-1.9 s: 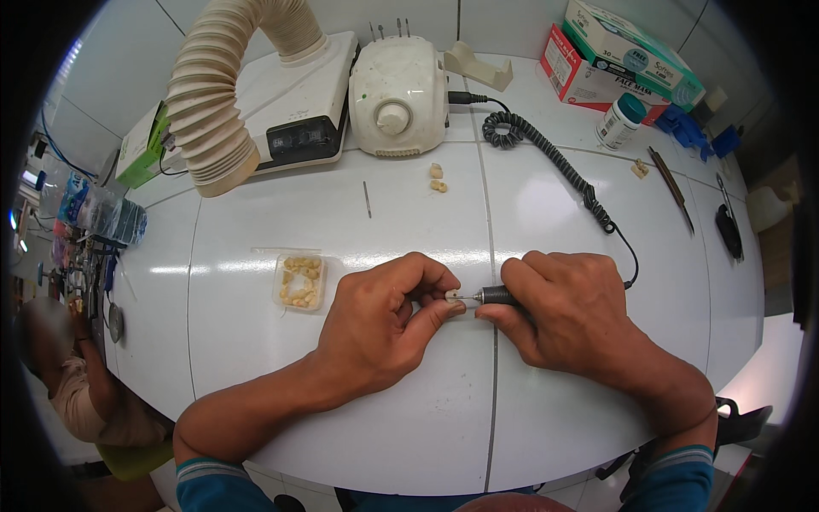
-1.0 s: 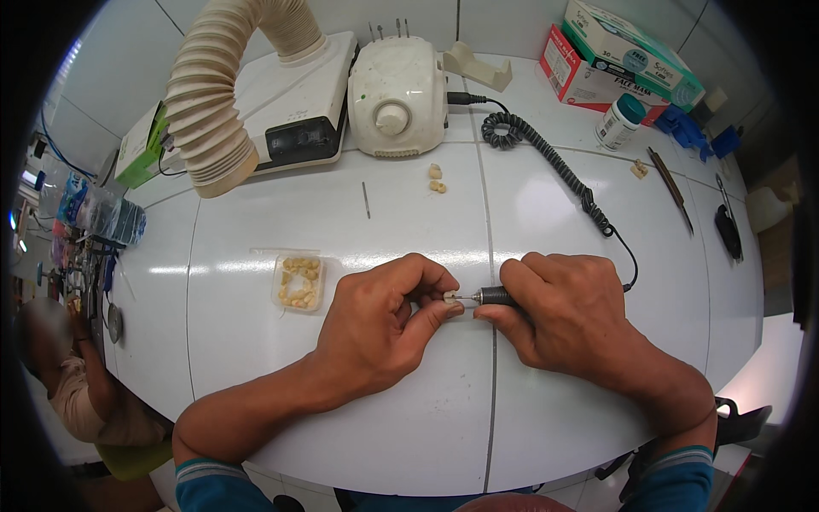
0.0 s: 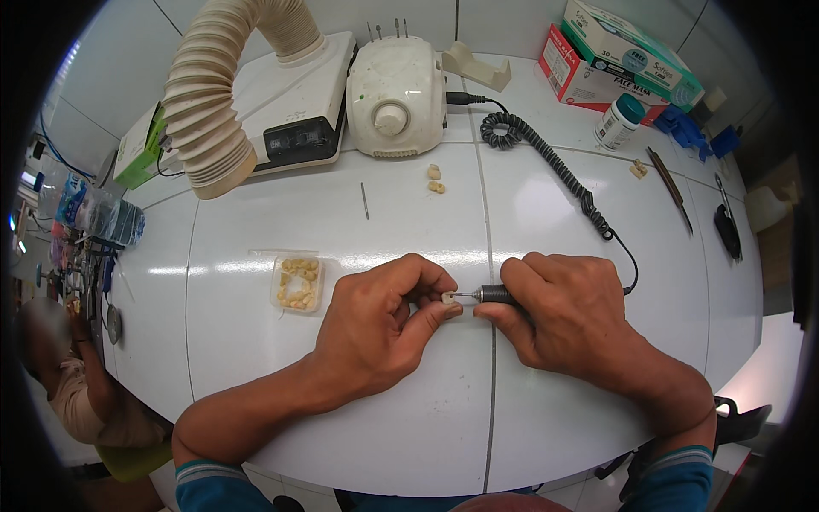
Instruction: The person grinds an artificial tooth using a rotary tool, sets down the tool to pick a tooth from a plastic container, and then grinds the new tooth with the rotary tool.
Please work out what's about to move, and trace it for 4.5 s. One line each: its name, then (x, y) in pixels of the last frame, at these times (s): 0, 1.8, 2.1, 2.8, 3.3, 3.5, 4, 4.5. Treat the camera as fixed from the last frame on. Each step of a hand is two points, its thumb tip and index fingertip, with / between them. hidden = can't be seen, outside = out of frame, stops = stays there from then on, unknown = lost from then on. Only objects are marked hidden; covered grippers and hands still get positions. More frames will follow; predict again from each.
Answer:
left hand: (451, 308)/(441, 291) (455, 313)/(439, 296) (453, 314)/(439, 296) (454, 312)/(436, 298) (456, 308)/(432, 295) (451, 312)/(431, 295) (462, 320)/(440, 296) (464, 323)/(442, 297)

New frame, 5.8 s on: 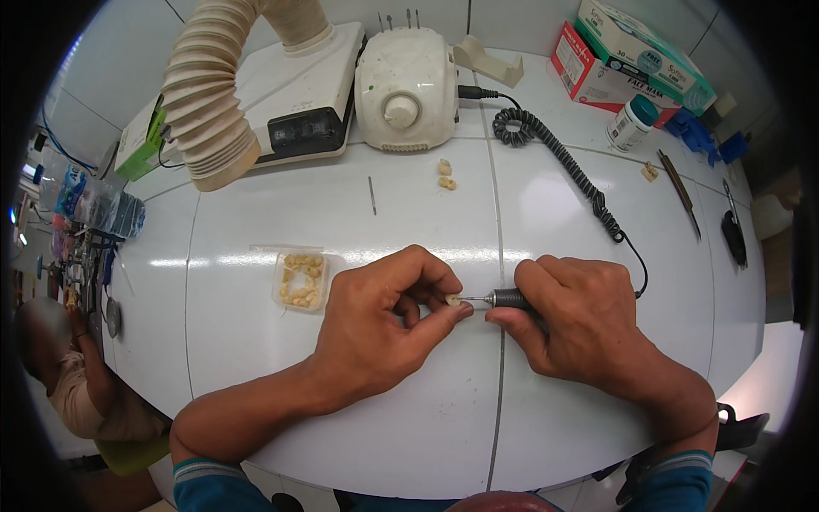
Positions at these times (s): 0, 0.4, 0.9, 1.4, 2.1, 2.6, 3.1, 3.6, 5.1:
left hand: (463, 312)/(446, 294) (463, 310)/(445, 294) (463, 312)/(443, 296) (462, 311)/(442, 295) (459, 312)/(443, 295) (447, 308)/(452, 285) (444, 306)/(455, 285) (446, 308)/(455, 290) (449, 311)/(453, 295)

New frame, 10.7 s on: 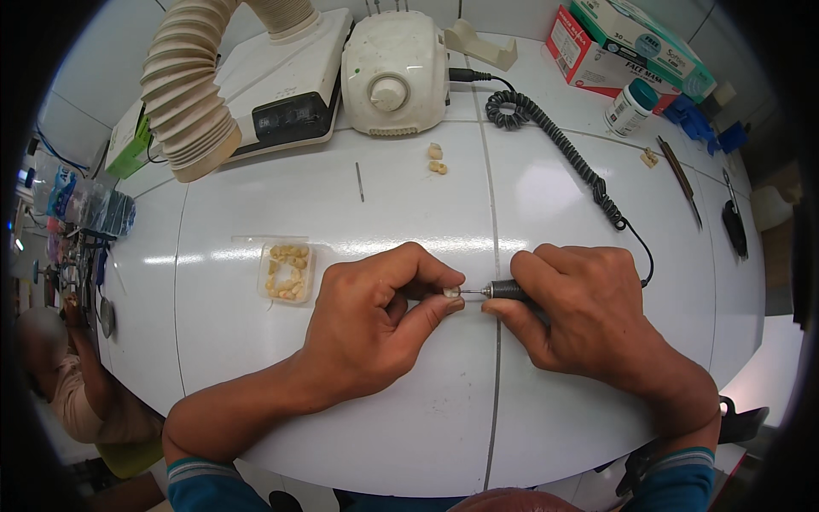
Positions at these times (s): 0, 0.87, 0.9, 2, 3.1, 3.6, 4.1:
left hand: (445, 304)/(443, 289) (443, 302)/(446, 278) stops

